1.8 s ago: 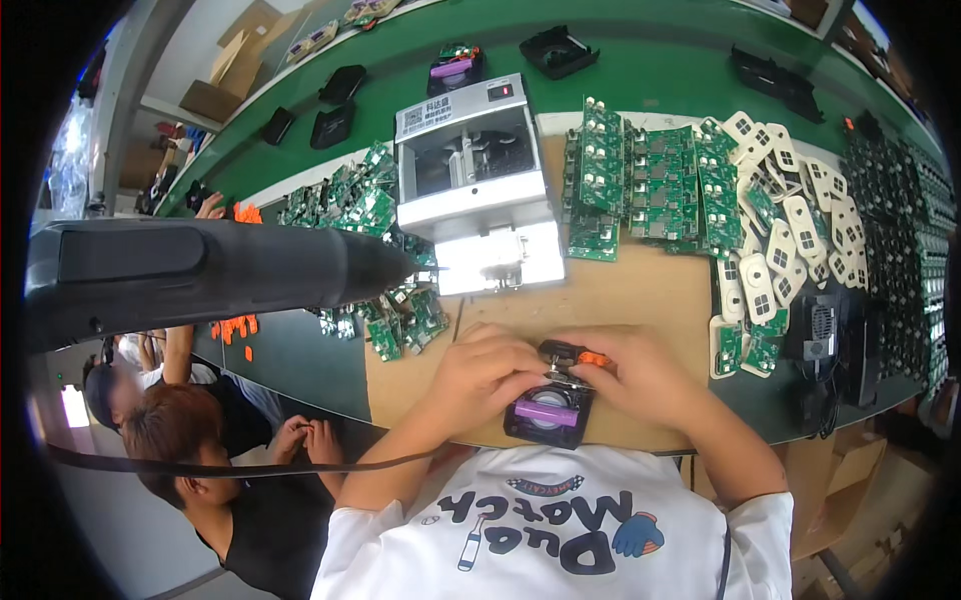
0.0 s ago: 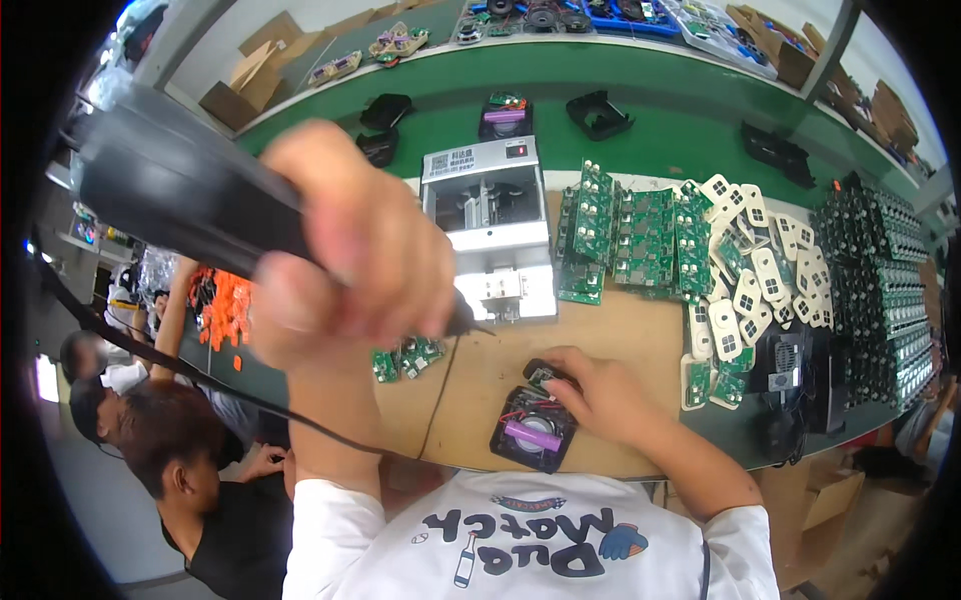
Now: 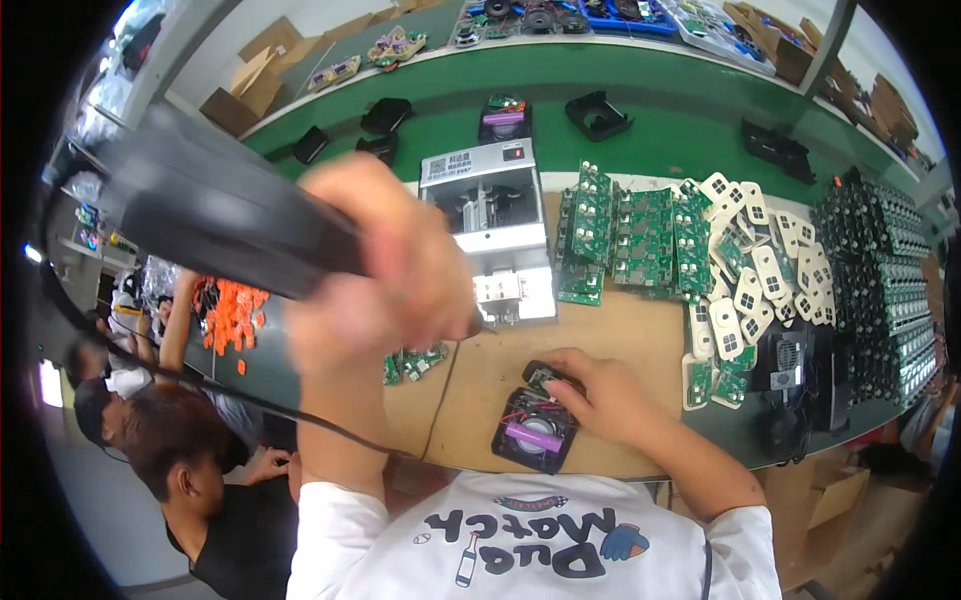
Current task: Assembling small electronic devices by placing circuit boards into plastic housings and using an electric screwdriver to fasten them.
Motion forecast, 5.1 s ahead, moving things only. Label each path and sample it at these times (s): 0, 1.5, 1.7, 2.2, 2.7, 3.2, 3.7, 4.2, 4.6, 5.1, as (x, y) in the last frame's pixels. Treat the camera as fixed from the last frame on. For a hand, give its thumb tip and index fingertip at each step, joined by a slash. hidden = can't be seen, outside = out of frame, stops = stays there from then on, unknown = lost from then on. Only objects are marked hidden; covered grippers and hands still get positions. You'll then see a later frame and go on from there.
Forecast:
gray electric screwdriver: (258, 228) (347, 408) (348, 417) (328, 431) (343, 443) (324, 415) (314, 404) (372, 340) (454, 297) (407, 354)
left hand: (365, 301)/(402, 244) (334, 493)/(459, 392) (327, 509)/(458, 406) (330, 531)/(454, 425) (357, 537)/(476, 431) (315, 474)/(436, 387) (261, 468)/(359, 384) (292, 460)/(409, 344) (415, 393)/(538, 327) (318, 467)/(489, 348)
right hand: (557, 388)/(557, 361) (560, 385)/(553, 354) (543, 401)/(537, 377) (555, 395)/(541, 391) (569, 384)/(564, 349) (564, 386)/(565, 354) (465, 413)/(464, 399) (498, 372)/(498, 363) (565, 357)/(577, 356) (544, 375)/(552, 361)

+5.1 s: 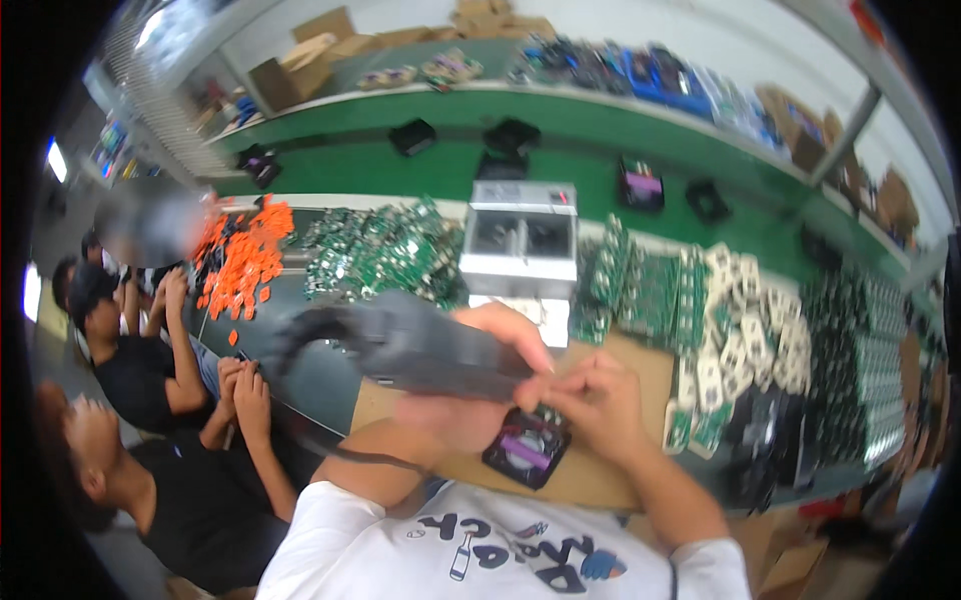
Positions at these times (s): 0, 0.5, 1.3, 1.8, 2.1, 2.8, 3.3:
gray electric screwdriver: (435, 352) (565, 378) (572, 420) (575, 429) (442, 356) (354, 144) (354, 144)
black speaker housing with purple battery: (527, 447) (527, 447) (538, 455) (541, 456) (527, 450) (523, 451) (609, 418)
black panel with orange buttons: (552, 405) (552, 405) (545, 404) (546, 404) (544, 420) (543, 402) (581, 378)
left hand: (355, 434)/(535, 354) (505, 437)/(551, 405) (482, 513)/(555, 434) (549, 466)/(560, 442) (370, 441)/(475, 328) (392, 388)/(403, 393) (396, 430)/(404, 434)
right hand: (547, 399)/(556, 388) (569, 397)/(573, 387) (552, 409)/(556, 401) (553, 407)/(555, 397) (543, 434)/(553, 417) (510, 504)/(522, 435) (598, 469)/(596, 385)

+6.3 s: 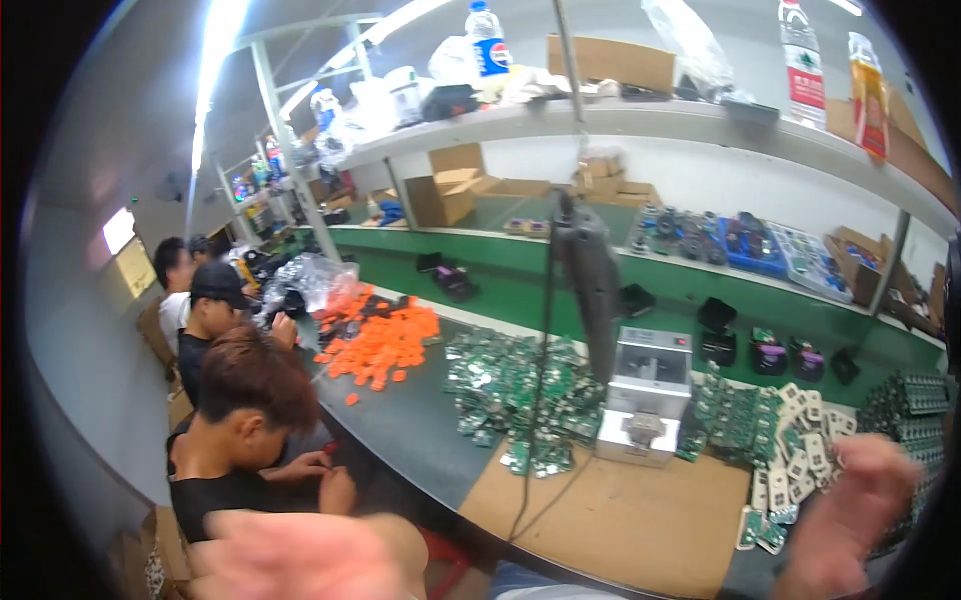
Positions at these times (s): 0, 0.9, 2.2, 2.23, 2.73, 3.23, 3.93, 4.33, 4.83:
bunch of green circuit board panels: hidden hidden (917, 440) (903, 457) (746, 494) (700, 468) (741, 379) (739, 409) (739, 409)
single green circuit board panel: hidden hidden hidden hidden hidden (668, 525) (668, 525) (668, 525) (714, 507)
left hand: outside (676, 561)/(682, 551) (889, 455)/(906, 385) (877, 466)/(893, 400) (719, 472)/(692, 460) (702, 433)/(692, 434) (729, 376)/(714, 355) (721, 466)/(710, 432) (709, 504)/(712, 474)
right hand: (799, 517)/(799, 434) (825, 450)/(851, 424) unknown

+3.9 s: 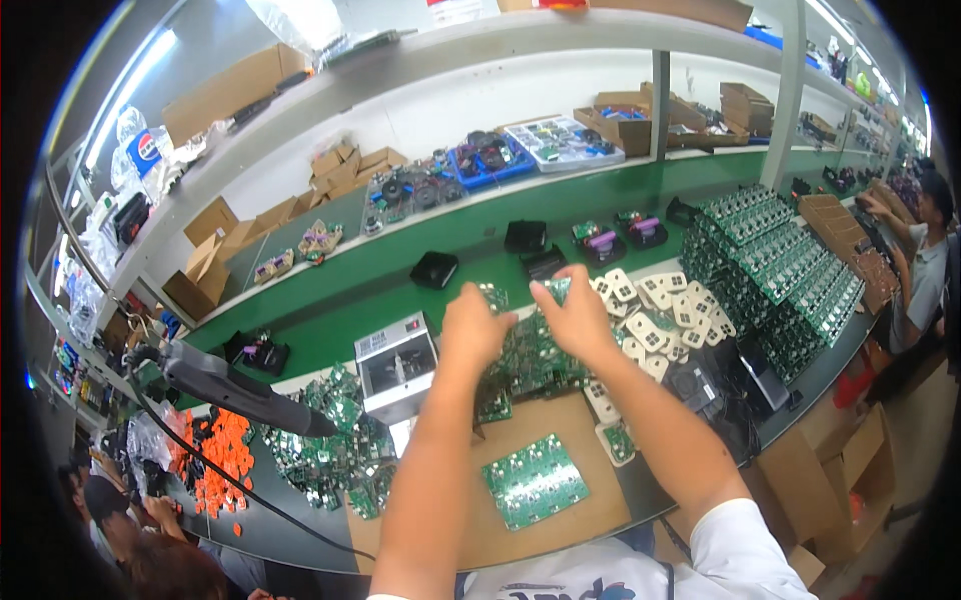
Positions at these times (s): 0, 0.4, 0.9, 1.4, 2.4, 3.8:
bunch of green circuit board panels: (522, 310) (533, 348) (533, 348) hidden hidden hidden
single green circuit board panel: (535, 481) (535, 481) (569, 454) (577, 288) hidden hidden
small black plastic piece: (796, 400) (796, 400) (796, 400) (796, 400) (796, 400) (835, 378)
left hand: (509, 313)/(482, 300) (549, 413)/(517, 384) (560, 455)/(546, 423) (571, 308)/(545, 298) (536, 521)/(532, 514) (527, 512)/(519, 500)
right hand: (537, 290)/(566, 276) (571, 466)/(601, 439) (582, 442)/(587, 423) (581, 281)/(599, 272) (728, 486)/(732, 488) (825, 378)/(839, 380)

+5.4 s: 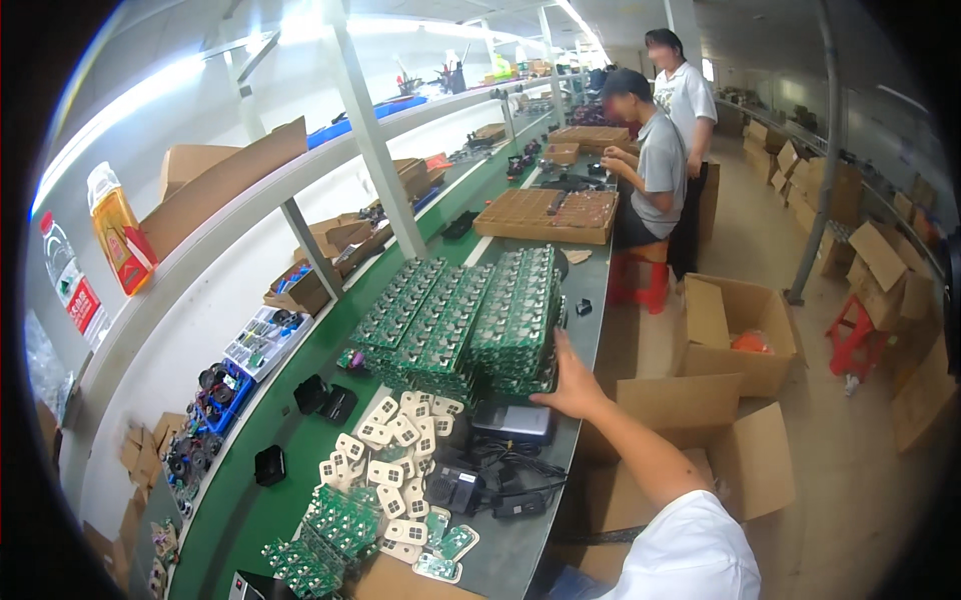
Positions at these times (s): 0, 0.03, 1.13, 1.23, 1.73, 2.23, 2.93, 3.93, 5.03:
gray rectangular power bank: (514, 420) (514, 420) (517, 422) (518, 426) (512, 433) (505, 443) stops
black speaker housing with purple battery: hidden hidden outside outside outside outside outside hidden (235, 585)
right hand: (535, 400)/(560, 331) (537, 397)/(563, 328) (529, 445)/(542, 401) (527, 451)/(542, 409) (526, 450)/(539, 408) outside unknown

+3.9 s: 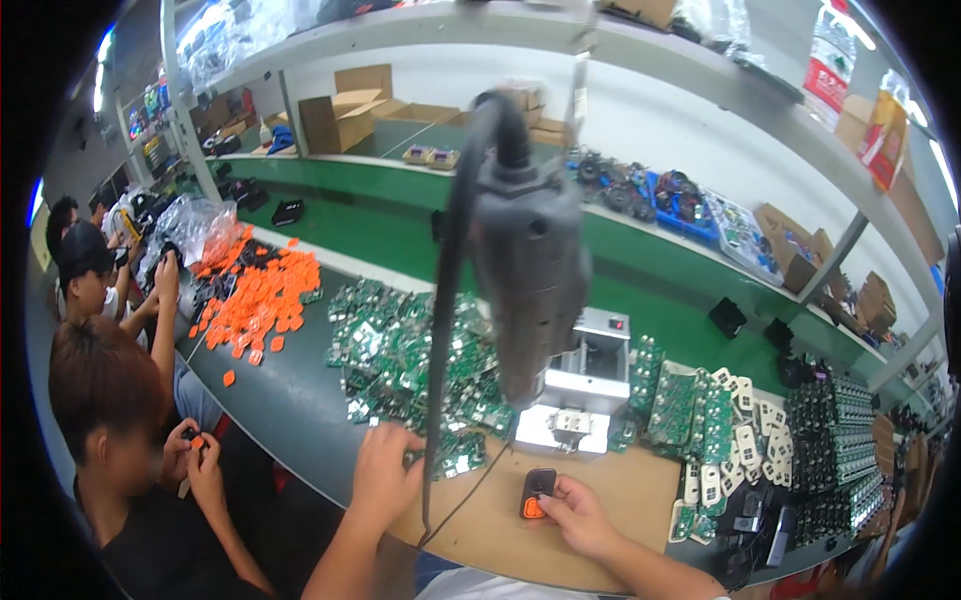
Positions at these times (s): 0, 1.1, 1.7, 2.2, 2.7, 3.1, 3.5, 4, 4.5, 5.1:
gray electric screwdriver: (529, 270) (529, 270) (529, 270) (529, 270) (529, 270) (529, 270) (529, 270) (529, 270) (516, 305) (482, 430)
black panel with orange buttons: (538, 493) (603, 474) (624, 455) (632, 478) (610, 507) (609, 491) (604, 494) (608, 491) stops
black speaker housing with purple battery: hidden (529, 269) (513, 473) (563, 550) (576, 544) (580, 524) stops
left hand: (431, 459)/(414, 445) (487, 284)/(508, 253) (478, 512)/(481, 460) (561, 513)/(551, 490) (567, 514)/(568, 501) (580, 512)/(583, 475) (586, 506)/(588, 489) (418, 348)/(398, 315) (629, 367)/(617, 350) (593, 513)/(613, 415)
right hand: (541, 498)/(530, 486) (586, 468)/(573, 460) (615, 438)/(601, 441) (612, 475)/(610, 462) (589, 506)/(577, 497) (596, 503)/(594, 481) (599, 506)/(603, 490) (589, 499)/(594, 477) (594, 481)/(589, 468) (591, 478)/(582, 474)

